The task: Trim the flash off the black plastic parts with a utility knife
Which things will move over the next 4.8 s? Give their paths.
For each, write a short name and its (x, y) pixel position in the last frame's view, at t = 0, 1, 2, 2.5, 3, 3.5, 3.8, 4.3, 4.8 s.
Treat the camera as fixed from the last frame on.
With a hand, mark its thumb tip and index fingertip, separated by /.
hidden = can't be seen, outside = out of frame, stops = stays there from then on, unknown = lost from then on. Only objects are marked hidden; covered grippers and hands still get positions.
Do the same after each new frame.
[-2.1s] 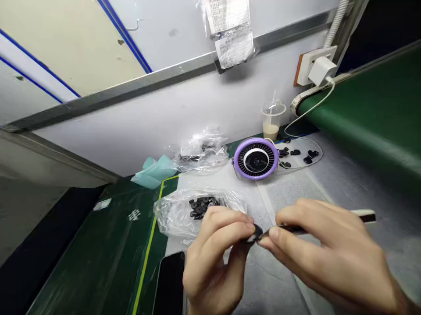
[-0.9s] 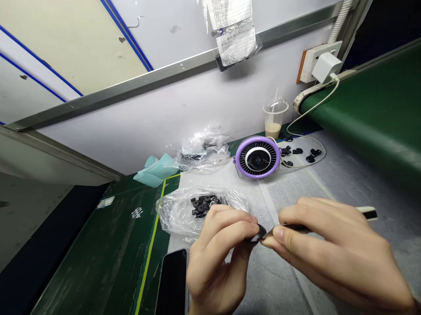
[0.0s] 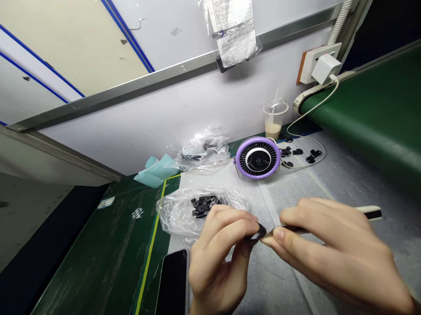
white utility knife: (321, 224) (311, 203) (318, 204) (321, 206) (312, 207) (314, 206) (309, 208) (289, 202) (289, 226)
smartphone: (172, 283) (172, 283) (172, 283) (172, 283) (172, 283) (172, 283) (172, 283) (172, 283) (173, 303)
black plastic part: (259, 233) (255, 221) (256, 223) (261, 227) (255, 224) (255, 222) (255, 223) (256, 217) (269, 263)
left hand: (251, 233)/(262, 234) (250, 230)/(252, 211) (249, 231)/(255, 211) (254, 238)/(262, 218) (249, 234)/(252, 215) (249, 236)/(254, 216) (248, 236)/(252, 215) (251, 233)/(240, 198) (184, 311)/(167, 294)
right hand: (278, 225)/(280, 250) (290, 226)/(269, 226) (274, 229)/(277, 239) (278, 232)/(281, 245) (274, 230)/(271, 236) (275, 230)/(272, 236) (274, 228)/(270, 236) (259, 219)/(268, 213) (272, 259)/(268, 261)

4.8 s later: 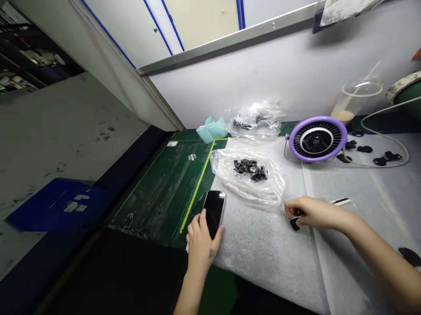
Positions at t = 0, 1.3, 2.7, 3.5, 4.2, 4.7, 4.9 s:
white utility knife: (322, 208) (373, 236) stops
smartphone: (212, 216) (336, 282) (368, 302) (359, 283) (364, 278) (382, 292) (393, 303)
left hand: (217, 224)/(207, 211) outside/(281, 221) outside/(297, 228) (323, 313)/(292, 220) (332, 309)/(293, 219) outside/(302, 225) outside/(303, 227)
right hand: (298, 222)/(294, 221) (323, 290)/(353, 241) (336, 287)/(362, 250) (332, 314)/(359, 232) (334, 308)/(366, 233) (340, 314)/(377, 241) (344, 314)/(385, 245)

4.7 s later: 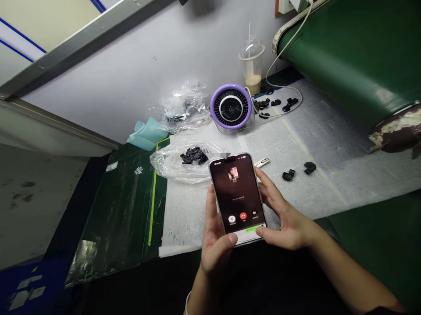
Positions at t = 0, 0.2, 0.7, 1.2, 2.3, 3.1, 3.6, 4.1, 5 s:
white utility knife: (260, 164) (260, 164) (260, 164) (252, 163) (244, 180) (242, 179) (244, 178) (294, 170) (271, 188)
smartphone: (237, 199) (240, 202) (219, 200) (214, 208) (213, 202) stops
black plastic part: hidden hidden (238, 186) (238, 186) (246, 202) (249, 210) (232, 199) hidden hidden
black plastic part: (288, 176) (288, 176) (288, 176) (288, 176) (288, 176) (288, 176) (288, 176) (289, 175) (272, 201)
left hand: (236, 232)/(213, 182) (237, 236)/(214, 184) (207, 217)/(214, 193) (211, 208)/(209, 205) (240, 201)/(238, 192) (249, 212)/(242, 195) (233, 195)/(225, 181) (189, 176)/(189, 178) (250, 207)/(253, 209)
right hand: (253, 230)/(256, 167) (256, 229)/(260, 167) (264, 186)/(254, 175) (248, 168)/(246, 165) (244, 196)/(248, 198) (248, 197)/(249, 206) (249, 194)/(249, 203) (286, 177)/(292, 177) (268, 207)/(263, 191)

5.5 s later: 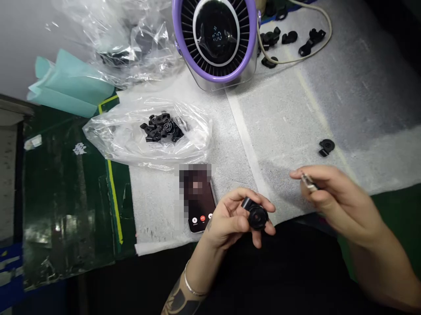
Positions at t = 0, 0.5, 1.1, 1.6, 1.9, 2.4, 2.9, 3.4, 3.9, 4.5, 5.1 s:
white utility knife: (309, 184) (287, 201) (320, 208) (326, 202) (328, 203) (329, 200) (333, 201) (323, 202) (329, 203) (337, 202) (343, 203)
black plastic part: (255, 214) (246, 211) (256, 204) (256, 198) (253, 200) (252, 202) (255, 204) (258, 207) (260, 209) (259, 210) (262, 212)
left hand: (245, 220)/(257, 202) (245, 234)/(255, 203) (260, 223)/(253, 198) (260, 211)/(249, 202) (258, 213)/(249, 204) (256, 214)/(249, 204) (257, 215)/(251, 204) (255, 218)/(250, 209) (256, 221)/(251, 210) stops
right hand: (306, 192)/(288, 181) (292, 217)/(264, 215) (277, 211)/(267, 220) (282, 205)/(273, 214) (283, 208)/(275, 219) (279, 210)/(277, 221) (282, 215)/(280, 221) (274, 213)/(277, 221) (279, 213)/(291, 230) (277, 223)/(284, 231) (281, 224)/(286, 234)

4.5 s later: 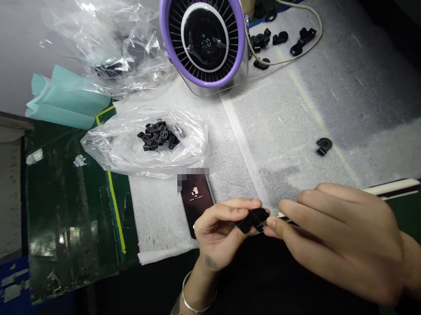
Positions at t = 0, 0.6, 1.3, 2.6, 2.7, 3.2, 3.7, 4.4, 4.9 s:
white utility knife: (335, 205) (341, 206) (325, 202) (295, 213) (289, 217) (275, 205) (294, 204) (287, 203) (293, 216)
black plastic part: (253, 220) (255, 223) (251, 217) (238, 224) (243, 224) (239, 226) (240, 224) (246, 227) (267, 228)
left hand: (254, 228)/(248, 218) (256, 229)/(250, 220) (258, 229)/(251, 208) (242, 226)/(237, 222) (246, 228)/(240, 222) (241, 223)/(241, 219) (226, 223)/(236, 224) (233, 226)/(244, 229) (256, 240)/(268, 234)
right hand: (276, 229)/(284, 236) (279, 230)/(285, 240) (282, 220)/(281, 218) (282, 213)/(262, 206) (265, 222)/(253, 217) (264, 216)/(244, 200) (277, 216)/(244, 195) (271, 208)/(250, 189) (267, 222)/(277, 239)

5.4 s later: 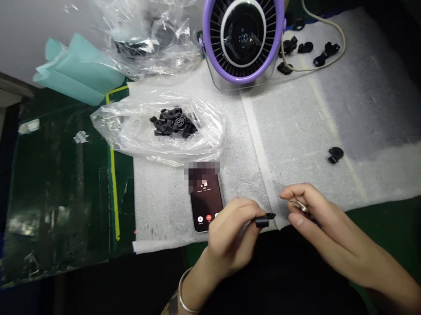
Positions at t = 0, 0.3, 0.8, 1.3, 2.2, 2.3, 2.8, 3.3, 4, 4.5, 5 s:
white utility knife: (299, 207) (313, 209) (323, 209) (333, 211) (311, 221) (315, 220) (307, 225) (312, 210) (308, 214) (306, 220) (306, 227)
black plastic part: (264, 220) (262, 216) (265, 215) (265, 216) (275, 220) (279, 217) (279, 221) (265, 220) (274, 215) (275, 214) (277, 213)
left hand: (259, 220)/(270, 219) (255, 217)/(266, 216) (251, 214)/(268, 215) (250, 217)/(266, 214) (261, 224)/(273, 224) (265, 231)/(277, 226) (273, 232)/(284, 228) (259, 219)/(268, 219) (262, 215)/(278, 204) (262, 217)/(273, 204) (268, 219)/(278, 207)
right hand: (286, 210)/(278, 205) (294, 217)/(273, 211) (300, 218)/(275, 203) (311, 220)/(282, 204) (280, 218)/(274, 215) (283, 218)/(280, 220) (290, 218)/(295, 237) (291, 207)/(302, 227) (277, 214)/(278, 227) (281, 213)/(282, 228) (288, 215)/(284, 220)

